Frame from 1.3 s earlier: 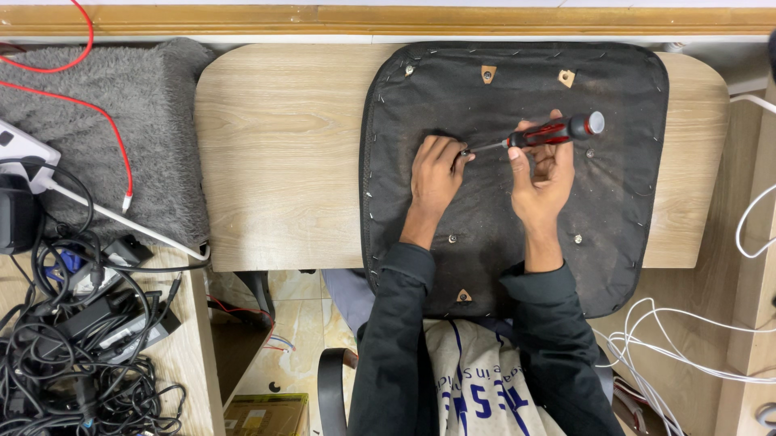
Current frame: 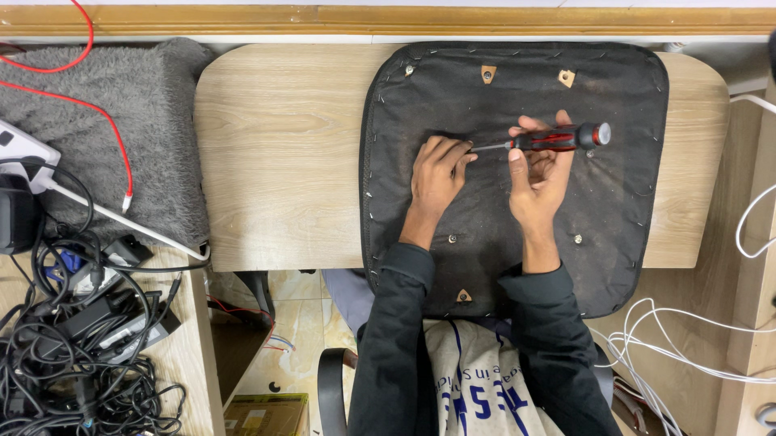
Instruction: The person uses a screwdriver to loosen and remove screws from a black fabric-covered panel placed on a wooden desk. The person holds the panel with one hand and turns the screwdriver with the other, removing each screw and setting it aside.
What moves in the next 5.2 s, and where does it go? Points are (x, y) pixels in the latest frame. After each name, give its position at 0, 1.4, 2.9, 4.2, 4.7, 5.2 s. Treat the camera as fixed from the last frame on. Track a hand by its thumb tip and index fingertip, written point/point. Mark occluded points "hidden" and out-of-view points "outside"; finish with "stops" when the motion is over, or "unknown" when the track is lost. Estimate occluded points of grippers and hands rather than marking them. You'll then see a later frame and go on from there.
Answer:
red and black screwdriver: (538, 140) (537, 143) (531, 143) (521, 138) (517, 102) (517, 102)
small dark screw: hidden (466, 149) (467, 153) (451, 144) (443, 142) (449, 140)
left hand: (474, 153)/(470, 144) (469, 150)/(468, 140) (465, 152)/(470, 143) (448, 146)/(453, 134) (440, 140)/(444, 125) (440, 149)/(452, 128)
right hand: (509, 151)/(559, 113) (509, 152)/(551, 116) (501, 153)/(532, 123) (519, 147)/(521, 146) (475, 139)/(479, 126) (457, 137)/(459, 122)

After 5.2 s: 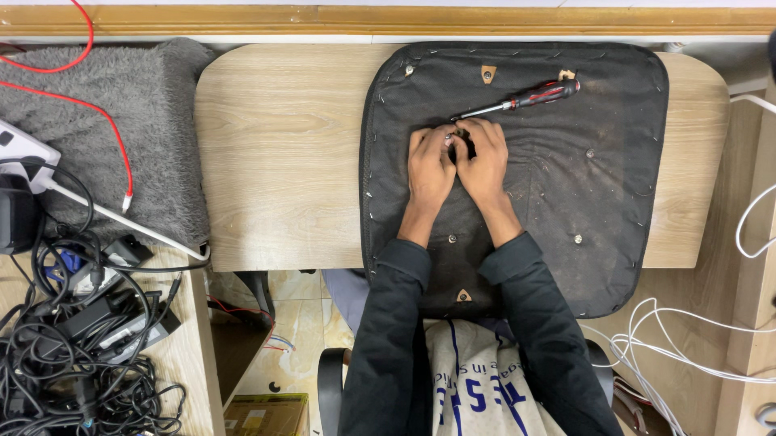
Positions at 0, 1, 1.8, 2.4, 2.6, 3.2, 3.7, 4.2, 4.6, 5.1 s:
small metal washer: (460, 136) (468, 147) (471, 147) (473, 147) (471, 150) (472, 150) (476, 148) (470, 148) (462, 149) hidden
left hand: (440, 148)/(452, 127) (457, 145)/(459, 131) (455, 144)/(455, 131) (455, 141)/(457, 129) (455, 142)/(455, 129) (456, 143)/(453, 130) (457, 143)/(454, 131) (455, 147)/(456, 133) (454, 148)/(459, 137) (457, 148)/(465, 138)
right hand: (457, 136)/(459, 121) (470, 152)/(469, 139) (477, 151)/(471, 149) (472, 153)/(472, 133) (470, 155)/(468, 138) (471, 156)/(469, 143) (478, 154)/(472, 136) (470, 157)/(468, 137) stops

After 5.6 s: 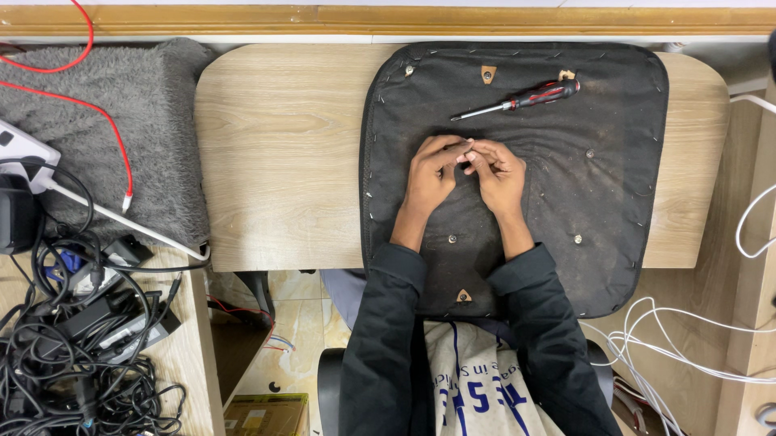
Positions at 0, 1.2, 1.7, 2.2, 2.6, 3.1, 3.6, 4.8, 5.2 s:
red and black screwdriver: (517, 102) (517, 102) (517, 102) (517, 102) (517, 102) (517, 102) (517, 102) (511, 117) (488, 144)
right hand: (470, 152)/(469, 141) (471, 151)/(466, 143) (473, 151)/(466, 144) (480, 155)/(463, 147) (480, 156)/(463, 148) (483, 158)/(464, 151) (462, 159)/(471, 148) (522, 135)/(523, 103) (493, 160)/(483, 134)

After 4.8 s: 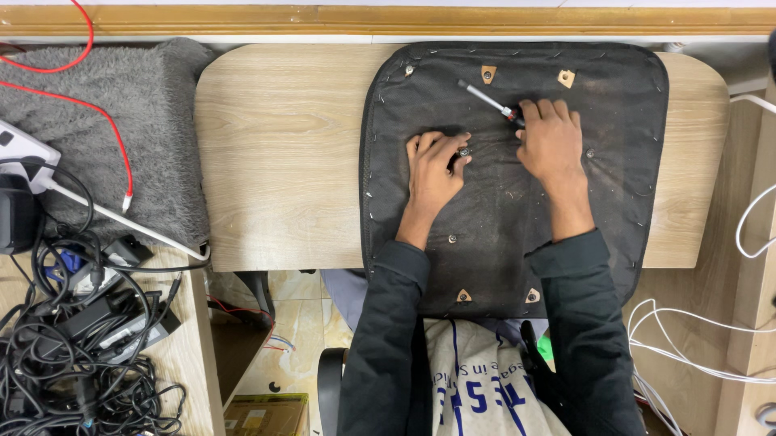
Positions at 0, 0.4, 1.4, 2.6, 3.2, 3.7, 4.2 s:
red and black screwdriver: (512, 116) (489, 143) (530, 120) (518, 131) (525, 137) (526, 139) (523, 151)
right hand: (522, 134)/(523, 102) (494, 159)/(483, 133) (519, 129)/(516, 113) (489, 147)/(508, 114) (505, 152)/(533, 114) (496, 150)/(520, 121) (486, 155)/(514, 124)

